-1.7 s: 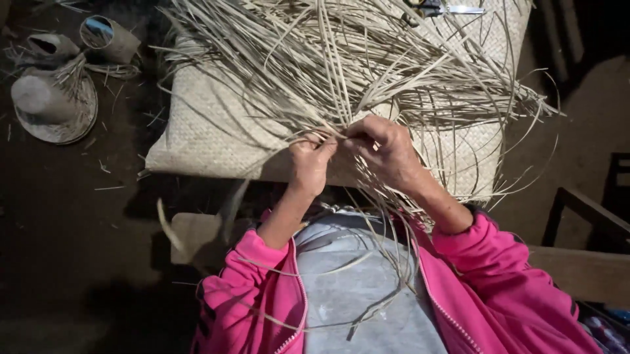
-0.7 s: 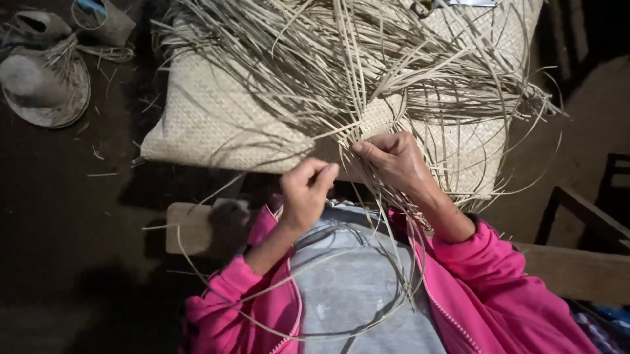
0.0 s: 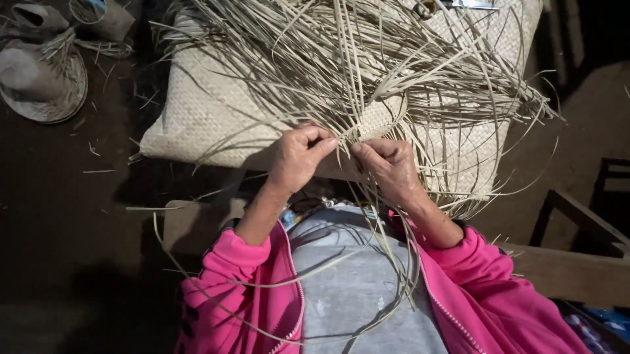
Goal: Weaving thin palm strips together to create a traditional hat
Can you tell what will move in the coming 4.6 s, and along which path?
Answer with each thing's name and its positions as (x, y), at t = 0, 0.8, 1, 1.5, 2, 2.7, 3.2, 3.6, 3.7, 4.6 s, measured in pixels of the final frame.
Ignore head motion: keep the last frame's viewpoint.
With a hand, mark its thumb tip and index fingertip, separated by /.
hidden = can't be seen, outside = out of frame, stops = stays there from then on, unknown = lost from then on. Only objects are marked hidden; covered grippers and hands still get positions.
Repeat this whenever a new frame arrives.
left hand: (339, 141)/(335, 142) (342, 145)/(341, 141) (344, 142)/(335, 153) (343, 149)/(336, 141) (334, 145)/(337, 154) (329, 149)/(337, 143) (339, 136)/(341, 135) (345, 140)/(343, 143) stops
right hand: (349, 147)/(350, 160) (369, 142)/(364, 127) (341, 137)/(341, 138) (345, 137)/(342, 144) (338, 143)/(338, 146) (338, 137)/(341, 134) (344, 154)/(346, 150) (340, 140)/(343, 137) (339, 139)/(343, 135) (347, 135)/(348, 135)

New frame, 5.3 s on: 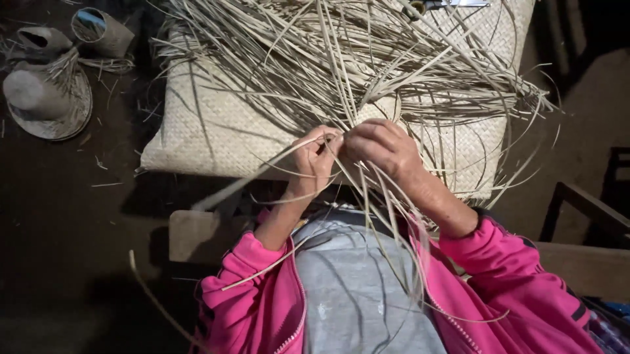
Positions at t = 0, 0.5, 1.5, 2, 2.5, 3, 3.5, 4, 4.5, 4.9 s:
partly woven palm hat with loose strips: (372, 116) (371, 118) (372, 118) (374, 116) (375, 118) (370, 114) (368, 111) (372, 120) (373, 124) (369, 131)
left hand: (343, 137)/(343, 133) (335, 140)/(336, 146) (338, 141)/(336, 134) (344, 139)/(343, 140) (349, 137)/(340, 142) (332, 122)/(335, 129) (323, 124)/(327, 131) (346, 127)/(338, 145) (346, 132)/(345, 133) (256, 70)/(257, 88)
right hand: (344, 161)/(347, 147) (345, 132)/(342, 125) (346, 128)/(346, 123) (355, 143)/(353, 138) (348, 130)/(348, 126) (348, 162)/(337, 133) (365, 146)/(356, 122) (454, 162)/(525, 110) (358, 179)/(372, 169) (362, 176)/(366, 184)

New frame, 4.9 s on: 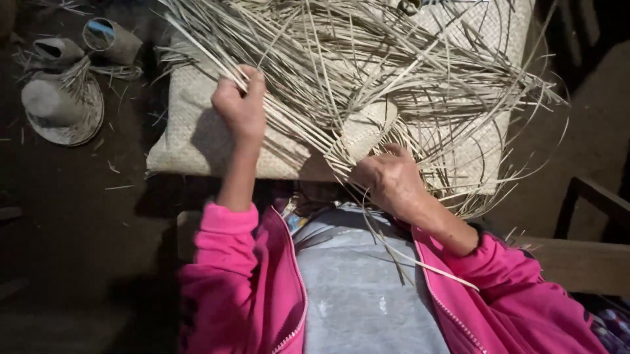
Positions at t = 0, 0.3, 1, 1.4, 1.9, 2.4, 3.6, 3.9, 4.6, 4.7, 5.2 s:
partly woven palm hat with loose strips: (366, 128) (369, 125) (365, 123) (366, 122) (373, 119) (371, 113) (369, 122) stops
left hand: (252, 70)/(255, 88) (347, 131)/(335, 133) (302, 93)/(304, 100) (206, 50)/(225, 70) (349, 134)/(337, 152) (342, 126)/(335, 134) (340, 130)/(335, 141) (339, 128)/(337, 139) (332, 139)/(319, 139) (328, 138)/(323, 142) (331, 145)/(328, 145)
right hand: (362, 173)/(365, 181) (366, 189)/(357, 173) (356, 176)/(366, 179) (357, 173)/(368, 177) (347, 165)/(358, 166) (341, 143)/(339, 130) (306, 200)/(298, 185) (345, 152)/(357, 171) (341, 151)/(348, 166) (341, 150)/(347, 164) (341, 150)/(344, 158)

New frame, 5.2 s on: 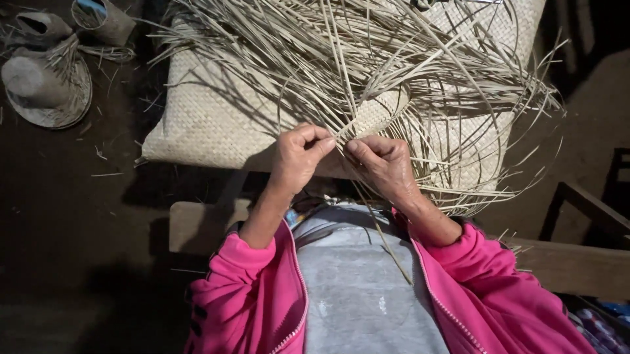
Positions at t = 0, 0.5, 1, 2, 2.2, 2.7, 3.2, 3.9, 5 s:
left hand: (337, 140)/(334, 139) (335, 140)/(333, 136) (321, 151)/(329, 147) (317, 136)/(316, 141) (331, 137)/(334, 139) (339, 133)/(339, 131) (335, 139)/(337, 144) (334, 131)/(335, 127) (338, 139)/(327, 150)
right hand: (347, 146)/(350, 154) (387, 145)/(375, 150) (335, 136)/(333, 135) (332, 133)/(331, 129) (340, 152)/(340, 147) (342, 149)/(342, 146) (339, 131)/(340, 123) (351, 153)/(355, 150) (339, 136)/(342, 126)

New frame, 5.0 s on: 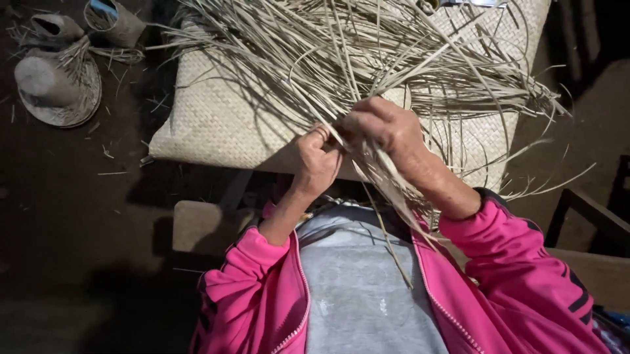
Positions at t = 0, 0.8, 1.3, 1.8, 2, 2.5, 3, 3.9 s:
left hand: (342, 138)/(331, 148) (356, 133)/(355, 131) (347, 140)/(348, 145) (355, 136)/(355, 130) (355, 132)/(355, 130) (349, 136)/(347, 135) (350, 129)/(354, 128) (344, 137)/(349, 133)
right hand: (343, 134)/(347, 125) (357, 138)/(357, 136) (350, 131)/(349, 125) (358, 144)/(359, 136) (363, 140)/(361, 136) (356, 128)/(355, 127) (364, 140)/(362, 141) (352, 128)/(352, 125)

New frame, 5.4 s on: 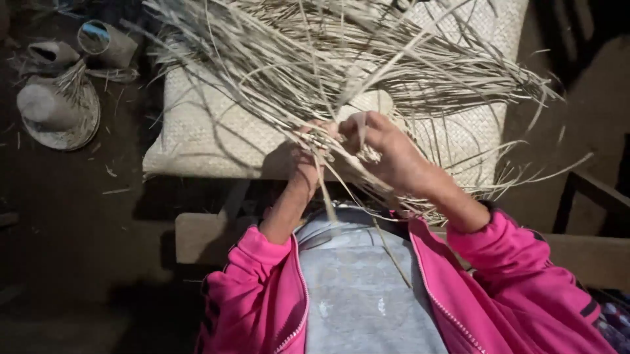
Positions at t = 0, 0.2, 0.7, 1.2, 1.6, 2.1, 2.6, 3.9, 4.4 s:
partly woven palm hat with loose strips: (365, 113) (366, 110) (368, 110) (365, 115) (369, 118) (359, 126) (359, 124) (357, 123) (352, 125)
left hand: (331, 136)/(321, 129) (333, 143)/(324, 131) (337, 130)/(333, 128) (333, 128)/(335, 132) (343, 135)/(338, 132) (240, 85)/(245, 90) (308, 128)/(307, 138) (326, 139)/(320, 150) (327, 137)/(322, 141)
right hand: (343, 169)/(352, 149) (325, 177)/(335, 132) (388, 139)/(386, 134) (546, 149)/(541, 150) (358, 175)/(358, 163) (369, 179)/(376, 185) (354, 178)/(364, 177) (391, 53)/(394, 38) (347, 43)/(350, 40)

